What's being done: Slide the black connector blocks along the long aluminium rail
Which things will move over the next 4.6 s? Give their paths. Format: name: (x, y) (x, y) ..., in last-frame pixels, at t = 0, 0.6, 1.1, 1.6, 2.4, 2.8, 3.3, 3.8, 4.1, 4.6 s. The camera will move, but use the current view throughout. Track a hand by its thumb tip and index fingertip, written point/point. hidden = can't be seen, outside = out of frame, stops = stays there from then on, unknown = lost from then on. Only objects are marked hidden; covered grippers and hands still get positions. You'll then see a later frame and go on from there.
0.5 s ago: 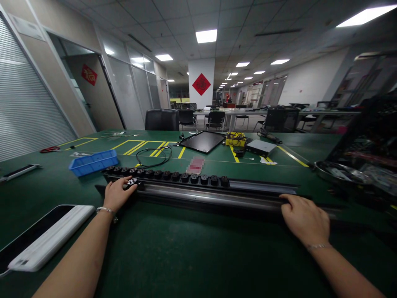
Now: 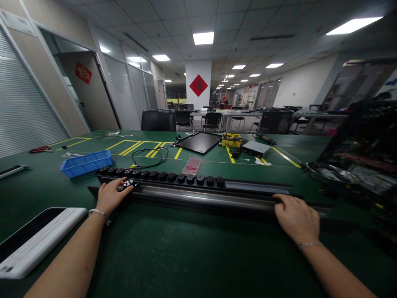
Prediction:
left hand: (131, 186)/(126, 187) (132, 186)/(128, 181) (132, 187)/(129, 183) (133, 187)/(130, 183) (134, 187)/(129, 187) (134, 187)/(130, 186) (134, 187)/(131, 186) (136, 187)/(133, 182) stops

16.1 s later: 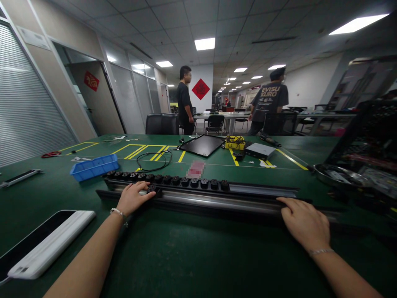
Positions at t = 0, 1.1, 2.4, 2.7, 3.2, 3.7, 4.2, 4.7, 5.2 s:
left hand: (154, 193)/(148, 194) (154, 195)/(149, 195) (156, 195)/(151, 195) (157, 195)/(152, 195) (156, 196)/(153, 195) (156, 196)/(153, 195) (156, 197)/(154, 194) stops

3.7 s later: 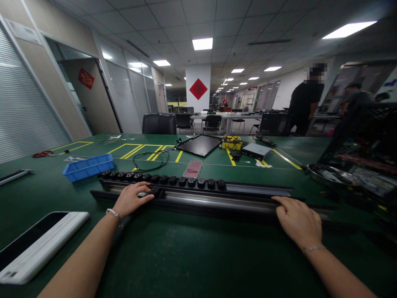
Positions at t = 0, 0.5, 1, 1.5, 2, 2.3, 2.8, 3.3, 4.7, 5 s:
left hand: (153, 196)/(150, 195) (152, 197)/(150, 195) (155, 198)/(152, 196) (155, 198)/(153, 195) (155, 199)/(154, 196) (155, 199)/(154, 196) (156, 199)/(155, 195) (156, 199)/(155, 196) stops

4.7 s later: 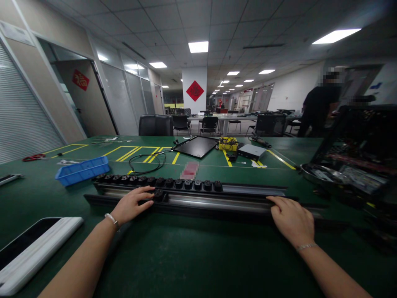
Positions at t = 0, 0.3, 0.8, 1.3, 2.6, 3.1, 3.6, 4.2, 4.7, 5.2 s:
left hand: (153, 202)/(154, 199) (153, 203)/(155, 198) (154, 204)/(156, 198) (153, 205)/(156, 197) (157, 206)/(158, 199) (157, 206)/(159, 198) (162, 202)/(159, 200) (167, 198)/(160, 199) stops

